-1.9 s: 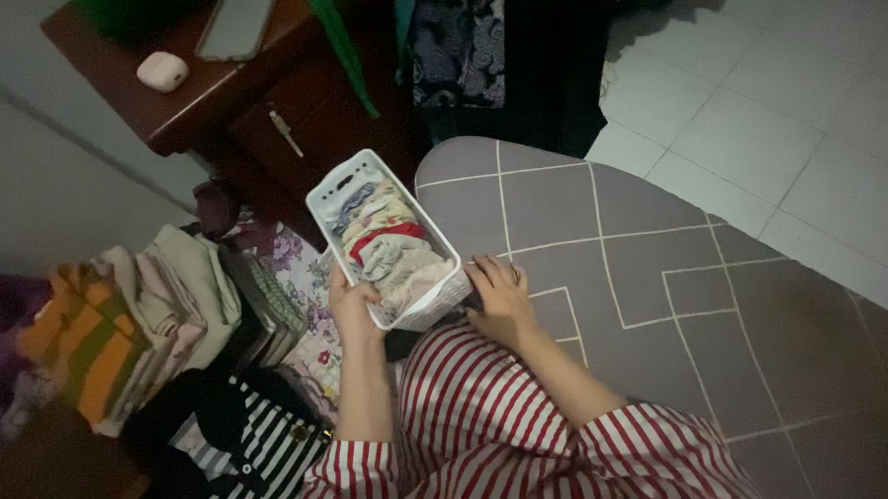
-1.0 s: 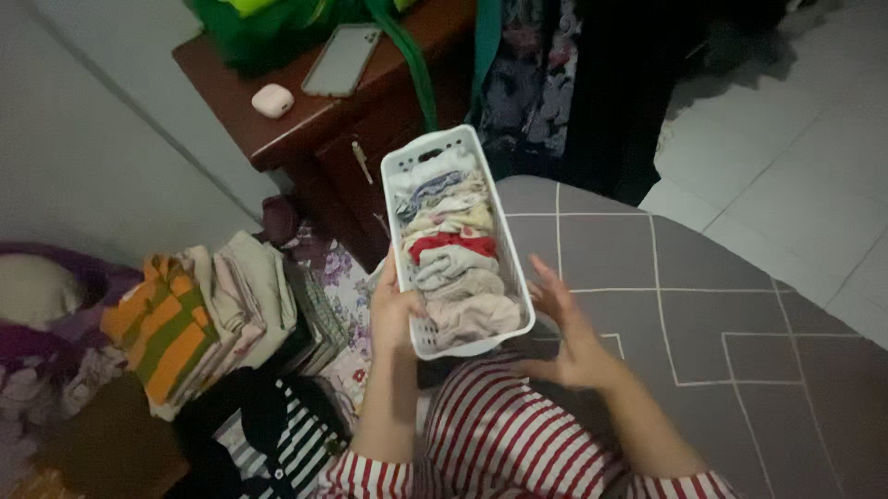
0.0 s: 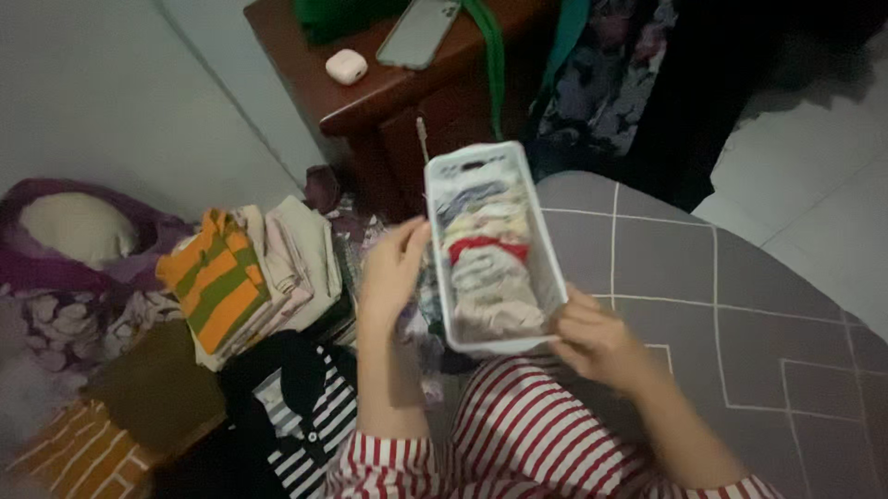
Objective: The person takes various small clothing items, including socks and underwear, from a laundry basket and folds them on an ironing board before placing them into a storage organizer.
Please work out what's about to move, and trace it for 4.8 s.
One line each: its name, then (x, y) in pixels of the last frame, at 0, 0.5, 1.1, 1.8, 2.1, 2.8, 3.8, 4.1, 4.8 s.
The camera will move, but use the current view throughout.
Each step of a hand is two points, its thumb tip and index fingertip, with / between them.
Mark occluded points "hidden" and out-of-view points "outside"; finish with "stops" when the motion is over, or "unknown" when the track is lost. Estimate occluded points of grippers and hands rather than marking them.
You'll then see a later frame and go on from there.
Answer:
white basket of folded underwear: (493, 249) (409, 306) (400, 338) (409, 347) (407, 340) (405, 311) stops
organizer bin of multicolored folded clothes: hidden (467, 296) (467, 296) (463, 299) (470, 292) (551, 354) stops
left hand: (426, 231)/(424, 220) (378, 321)/(361, 294) (372, 356)/(353, 325) (377, 355)/(358, 334) (376, 350)/(359, 331) (473, 312)/(462, 281) outside outside outside
right hand: (538, 338)/(553, 339) (465, 374)/(466, 369) (460, 413)/(443, 392) (510, 308)/(510, 299) (519, 298)/(519, 298) (558, 352)/(553, 325) outside outside outside

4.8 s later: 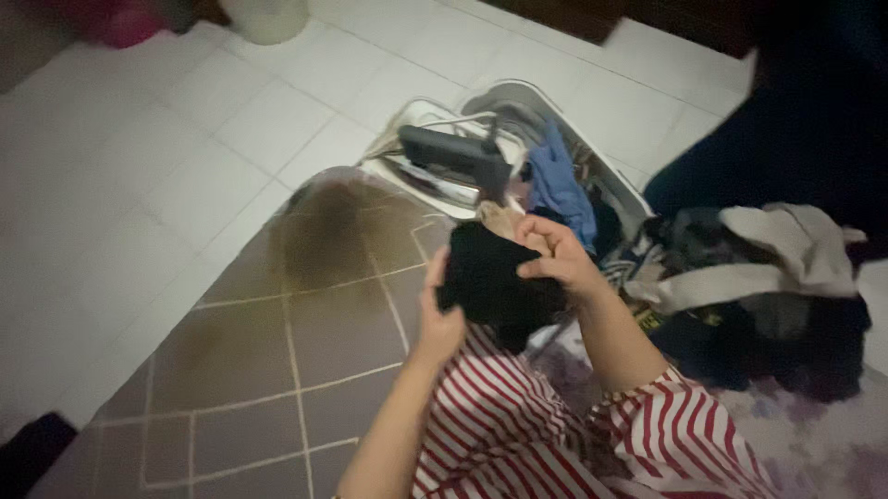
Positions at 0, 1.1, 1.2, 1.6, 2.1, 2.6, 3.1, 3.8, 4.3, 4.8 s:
small black leggings: (499, 281) (236, 431) (232, 432) (254, 444) (240, 450) (231, 455) outside (73, 462) (89, 483) outside
small mustard leggings with beige lining: (499, 219) (404, 224) stops
left hand: (462, 300)/(445, 243) (162, 488)/(139, 457) (183, 470)/(146, 450) (205, 468)/(182, 449) outside/(165, 481) (179, 483)/(190, 449) outside outside outside outside
right hand: (523, 272)/(522, 246) (263, 360)/(254, 356) (258, 359)/(247, 353) (260, 380)/(241, 378) (262, 361)/(270, 371) (262, 412)/(230, 388) (29, 201)/(19, 205) (122, 337)/(111, 316) (143, 420)/(116, 398) (87, 463)/(57, 456)

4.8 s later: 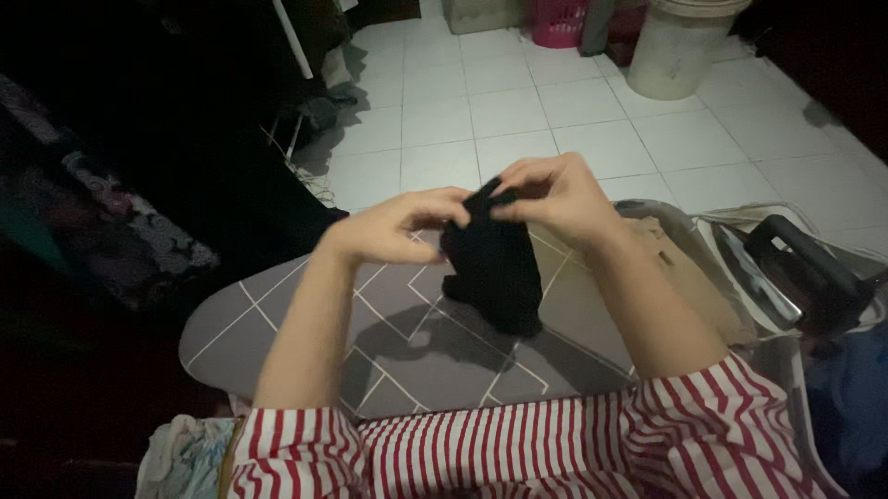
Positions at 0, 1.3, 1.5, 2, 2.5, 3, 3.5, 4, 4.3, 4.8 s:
small black leggings: (494, 263) (461, 302) (463, 299) (448, 298) (443, 298) (447, 298) (466, 296) (473, 288) (491, 288) (439, 289)
left hand: (441, 262)/(466, 242) (370, 305)/(370, 281) (383, 299)/(386, 278) (536, 296)/(537, 286) (537, 296)/(540, 286) (537, 300)/(539, 290) (522, 306)/(519, 283) (481, 287)/(478, 265) (494, 302)/(503, 289) (434, 280)/(424, 260)
right hand: (497, 219)/(494, 202) (558, 280)/(565, 273) (575, 264)/(581, 260) (558, 281)/(563, 262) (557, 281)/(557, 271) (555, 276)/(575, 259) (555, 271)/(575, 245) (521, 285)/(545, 270) (543, 279)/(565, 253) (434, 299)/(445, 275)

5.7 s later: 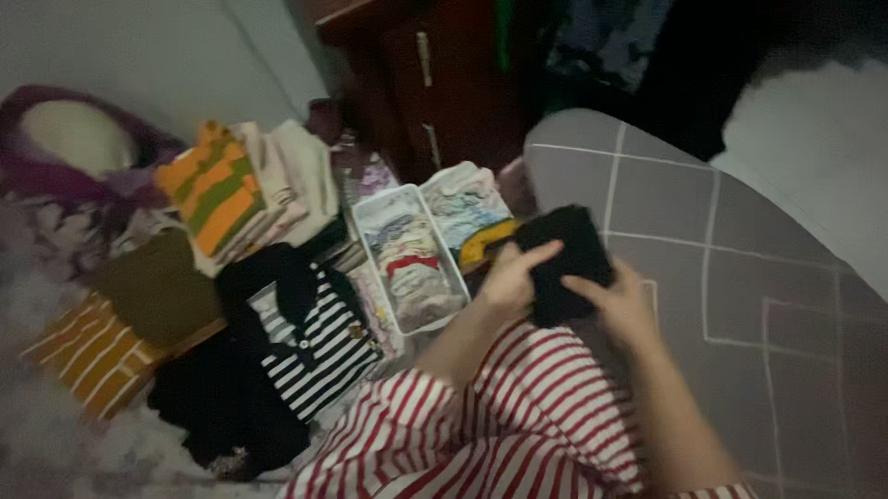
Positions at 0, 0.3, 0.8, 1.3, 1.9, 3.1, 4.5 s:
small black leggings: (563, 265) (425, 262) (290, 306) hidden hidden hidden hidden
small mustard leggings with beige lining: outside outside outside outside outside outside (689, 310)
left hand: (555, 245)/(561, 235) (410, 254)/(401, 225) (292, 297)/(254, 284) (545, 272)/(537, 240) outside outside (827, 133)/(844, 135)
right hand: (567, 281)/(586, 261) (433, 292)/(448, 241) (384, 346)/(374, 312) (694, 315)/(717, 294) outside (795, 413)/(781, 399) (746, 466)/(725, 460)

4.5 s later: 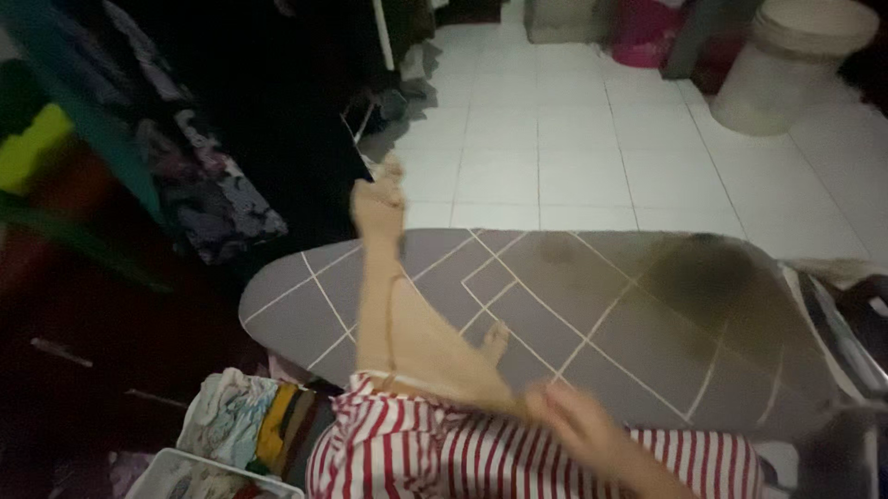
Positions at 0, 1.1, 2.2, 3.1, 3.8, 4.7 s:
small mustard leggings with beige lining: (423, 340) (567, 305) (534, 269) (502, 268) (484, 286) (564, 299)
left hand: (395, 174)/(406, 167) (554, 326)/(515, 243) (526, 253)/(531, 247) (517, 224)/(517, 223) (510, 180)/(513, 185) (488, 312)/(499, 299)
right hand: (539, 398)/(534, 404) (556, 271)/(549, 248) (488, 319)/(477, 306) (515, 308)/(510, 294) (486, 360)/(493, 354) (648, 246)/(636, 234)

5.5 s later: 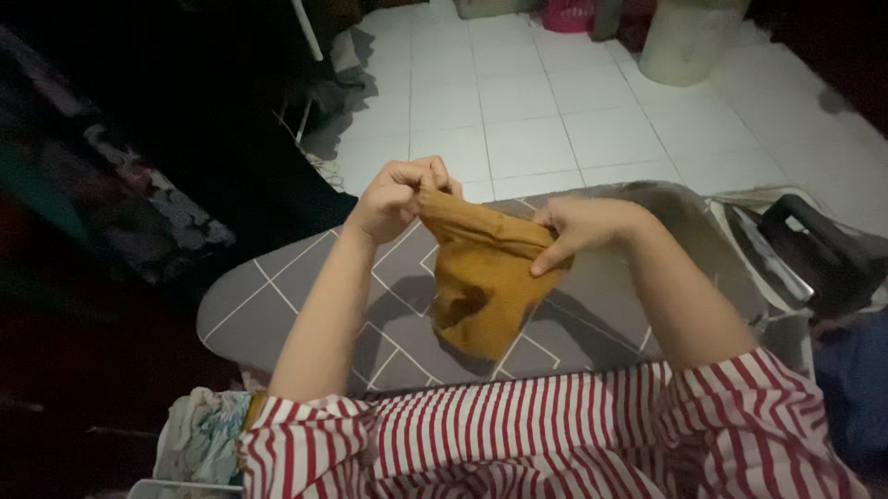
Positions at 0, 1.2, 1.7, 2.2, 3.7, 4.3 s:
small mustard leggings with beige lining: (488, 273) (515, 232) (509, 238) (485, 214) (485, 286) (458, 289)
left hand: (419, 210)/(426, 212) (503, 152)/(516, 136) (520, 168)/(527, 149) (377, 136)/(381, 133) (375, 274)/(357, 263) (515, 318)/(510, 288)
right hand: (535, 274)/(529, 259) (522, 157)/(520, 137) (530, 195)/(541, 143) (598, 250)/(584, 243) (598, 268)/(612, 264) (553, 251)/(560, 238)

